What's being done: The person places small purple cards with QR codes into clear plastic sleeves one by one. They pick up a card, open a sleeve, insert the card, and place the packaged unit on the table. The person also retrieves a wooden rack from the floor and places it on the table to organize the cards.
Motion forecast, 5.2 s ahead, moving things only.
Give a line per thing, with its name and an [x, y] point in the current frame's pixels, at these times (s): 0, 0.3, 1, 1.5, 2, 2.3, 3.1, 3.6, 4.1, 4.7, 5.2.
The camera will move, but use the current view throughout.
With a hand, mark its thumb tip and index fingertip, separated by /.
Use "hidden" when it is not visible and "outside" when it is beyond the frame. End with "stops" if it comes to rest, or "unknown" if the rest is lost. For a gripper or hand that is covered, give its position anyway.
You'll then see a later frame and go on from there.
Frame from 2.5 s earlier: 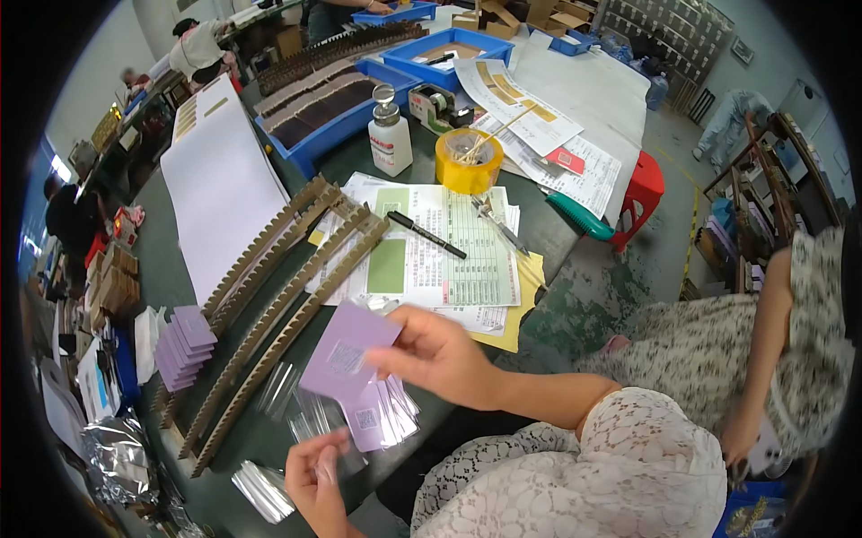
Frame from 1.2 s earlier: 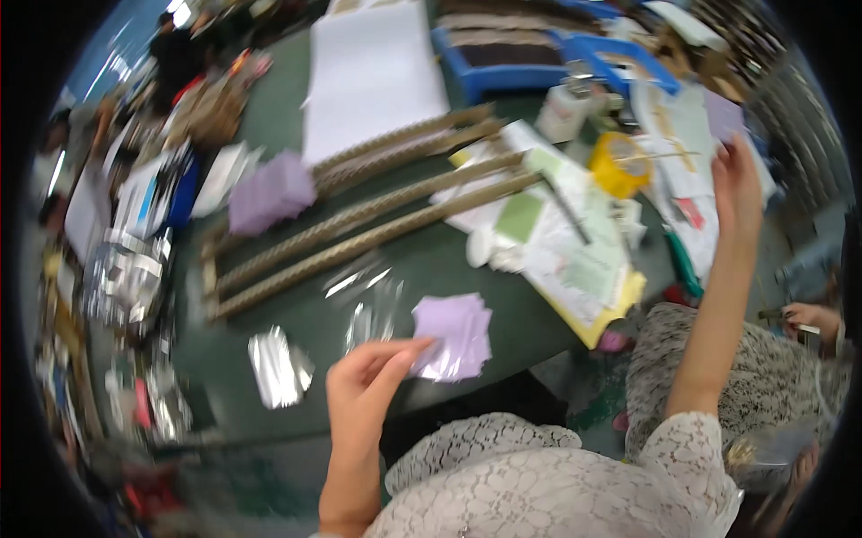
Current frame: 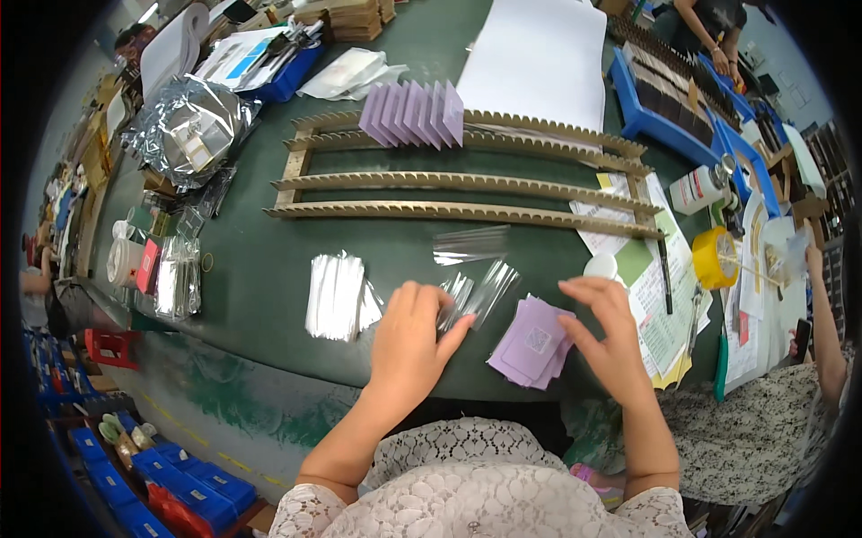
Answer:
purple QR card: [454, 113] [454, 113] [563, 286] [594, 294] [597, 297] [571, 297] [575, 290] [557, 313] [549, 317] [539, 328] [539, 328]
clear plastic sleeve: [454, 299] [436, 290] [463, 315] [489, 353] [489, 347] [493, 353] [514, 370] [509, 375] [494, 369] [483, 372] [484, 372]
left hand: [461, 317]/[444, 308] [433, 306]/[428, 291] [454, 325]/[462, 300] [500, 339]/[499, 310] [513, 342]/[512, 342] [512, 341]/[515, 336] [505, 367]/[505, 352] [517, 344]/[514, 348] [499, 340]/[495, 348] [493, 345]/[486, 353] [491, 345]/[484, 353]
right hand: [568, 320]/[570, 285] [467, 154]/[461, 75] [549, 338]/[580, 268] [597, 318]/[588, 314] [611, 321]/[604, 306] [588, 317]/[580, 302] [593, 309]/[580, 294] [563, 326]/[559, 298] [545, 344]/[547, 302] [591, 313]/[571, 321] [578, 325]/[566, 316]

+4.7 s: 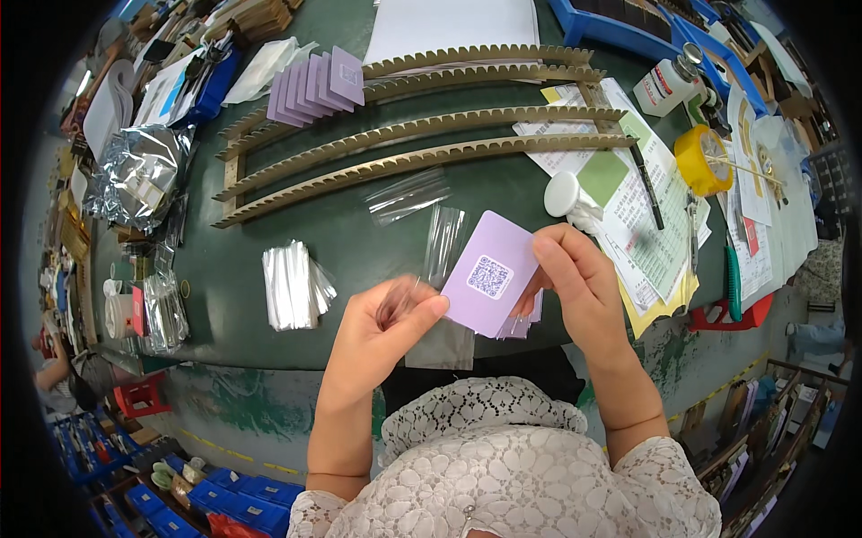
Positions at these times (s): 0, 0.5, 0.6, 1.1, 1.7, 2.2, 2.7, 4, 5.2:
purple QR card: [490, 273] [492, 273] [494, 270] [527, 231] [500, 266] [503, 277] [501, 277] hidden [717, 258]
purple QR card: [346, 75] [346, 75] [346, 75] [346, 75] [346, 75] [346, 75] [346, 75] [346, 75] [498, 236]
clear plastic sleeve: [438, 334] [440, 333] [443, 330] [450, 312] [443, 328] [456, 340] [463, 342] hidden hidden
left hand: [441, 302]/[438, 311] [440, 302]/[438, 312] [441, 300]/[438, 309] [460, 311]/[455, 308] [454, 297]/[450, 311] [467, 310]/[462, 320] [472, 316]/[471, 316] [395, 270]/[414, 264] [471, 279]/[472, 257]
right hand: [546, 244]/[525, 258] [534, 261]/[520, 253] [530, 264]/[521, 247] [560, 247]/[563, 224] [544, 268]/[528, 230] [530, 277]/[521, 252] [529, 278]/[519, 228] [659, 175]/[657, 150] [532, 269]/[521, 226]

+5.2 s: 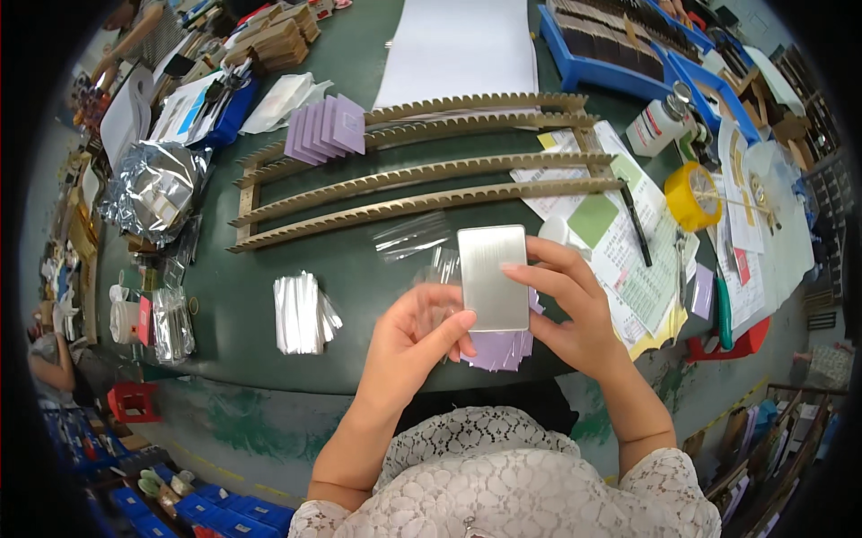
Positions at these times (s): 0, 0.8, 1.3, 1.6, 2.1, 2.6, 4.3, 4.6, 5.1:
purple QR card: [493, 278] [523, 274] [522, 266] [520, 261] [521, 264] [556, 278] [482, 344] [499, 326] [499, 326]
green utility knife: [723, 311] [723, 311] [723, 311] [723, 311] [723, 311] [723, 311] [723, 311] [722, 305] [701, 365]
clear plastic sleeve: [442, 303] [461, 346] [473, 338] [480, 340] [461, 340] [441, 340] [481, 344] [499, 326] [499, 326]
clear plastic sleeve: hidden hidden hidden hidden hidden hidden hidden [461, 286] [576, 357]
left hand: [467, 316]/[470, 296] [465, 318]/[477, 318] [455, 316]/[456, 309] [455, 354]/[445, 312] [471, 360]/[466, 348] [460, 347]/[452, 342] [486, 321]/[478, 314] [478, 297]/[476, 277] [587, 354]/[594, 348]
right hand: [524, 308]/[513, 270] [549, 290]/[531, 280] [549, 284]/[527, 271] [546, 273]/[531, 265] [548, 267]/[535, 271] [578, 300]/[561, 280] [570, 363]/[570, 321] [717, 324]/[735, 314] [709, 382]/[696, 377]

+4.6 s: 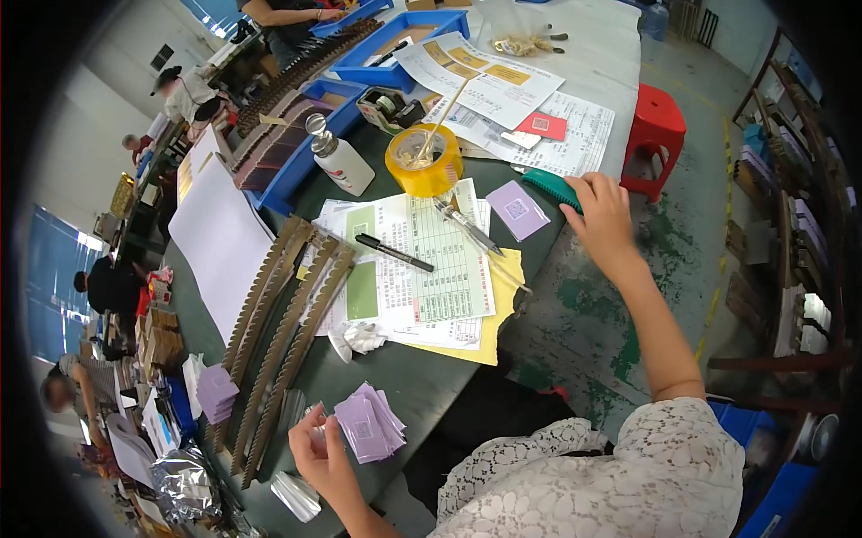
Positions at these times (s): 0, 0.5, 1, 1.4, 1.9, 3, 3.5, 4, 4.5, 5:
purple QR card: hidden hidden hidden hidden hidden [236, 385] [328, 398] [347, 351] [336, 381] [346, 371]
green utility knife: [552, 186] [606, 243] [591, 272] hidden hidden hidden hidden hidden hidden hidden
clear plastic sleeve: [315, 428] [420, 402] hidden hidden hidden [310, 458] [330, 434] [373, 433] [379, 444] [390, 449]
left hand: [332, 424]/[321, 414] [440, 387]/[441, 378] [430, 374]/[431, 366] [423, 391]/[425, 379] [444, 389]/[443, 372] [297, 469]/[297, 454] [318, 444]/[315, 430] [332, 432]/[340, 417] [338, 450]/[338, 424] [366, 478]/[349, 464]
right hand: [567, 205]/[571, 176] [629, 246]/[616, 255] [597, 274]/[593, 275] [518, 213]/[519, 207] [565, 232]/[564, 225] [247, 421]/[197, 392] [347, 414]/[295, 408] [335, 373]/[329, 374] [327, 395]/[326, 400] [339, 380]/[346, 392]

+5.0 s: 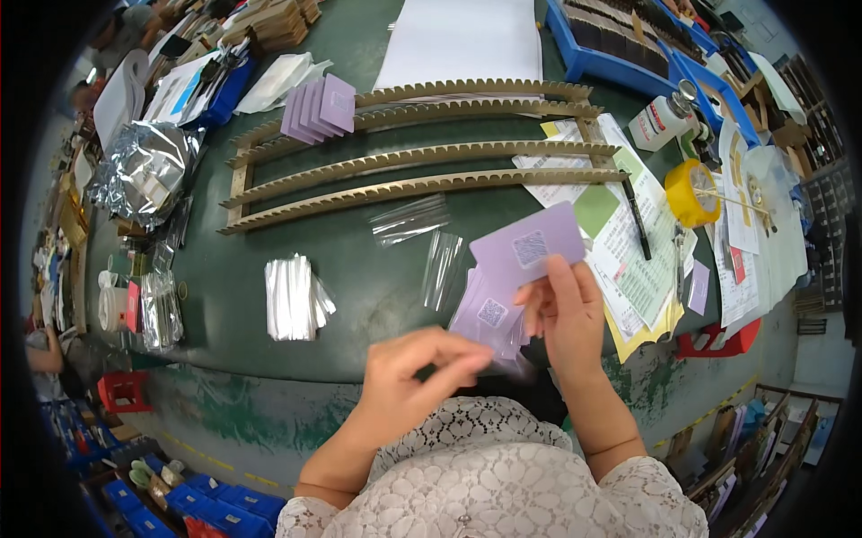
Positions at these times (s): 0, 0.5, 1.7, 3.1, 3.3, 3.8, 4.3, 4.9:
purple QR card: [528, 247] [531, 300] [498, 313] stops
purple QR card: [338, 104] [338, 104] [338, 104] [544, 224] [554, 219] [498, 233] [512, 228] [508, 241]
clear plastic sleeve: [501, 356] [464, 349] [499, 310] [499, 310] [499, 310] [499, 310] hidden hidden
clear plastic sleeve: [442, 269] [442, 269] [436, 250] [454, 275] [461, 301] [458, 317] [477, 312] [469, 335]
left hand: [478, 376]/[477, 347] [476, 346]/[472, 335] [428, 273]/[414, 267] [448, 290]/[457, 282] [464, 301]/[462, 299] [463, 304]/[450, 298] [437, 353]/[439, 293] [446, 339]/[465, 325]
right hand: [559, 262]/[538, 274] [555, 312]/[546, 304] [491, 225]/[481, 175] [552, 250]/[544, 228] [578, 236]/[554, 239] [521, 251]/[503, 239] [537, 243]/[516, 231] [532, 255]/[511, 246]

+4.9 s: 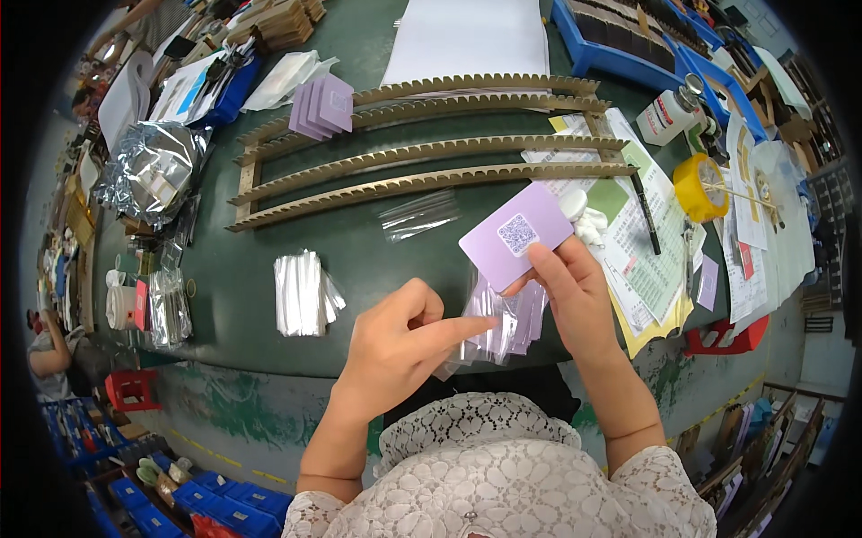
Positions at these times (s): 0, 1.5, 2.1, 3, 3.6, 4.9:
purple QR card: [516, 235] [500, 312] [500, 312] [500, 312] [500, 312] hidden
purple QR card: [337, 102] [337, 102] [349, 127] [500, 253] [491, 276] [480, 301]
clear plastic sleeve: [478, 330] [500, 312] [500, 312] [500, 312] [500, 312] hidden
clear plastic sleeve: hidden [416, 269] [362, 274] [441, 276] [452, 341] [480, 301]
clear plastic sleeve: [419, 215] [419, 215] [419, 215] [419, 215] [419, 215] [401, 291]
left hand: [455, 334]/[474, 320] [412, 273]/[423, 244] [384, 303]/[379, 271] [434, 271]/[442, 270] [460, 309]/[471, 313] [399, 288]/[419, 288]
right hand: [540, 248]/[519, 240] [524, 251]/[518, 210] [363, 173]/[337, 100] [539, 274]/[529, 253] [525, 279]/[512, 253] [374, 217]/[349, 162]

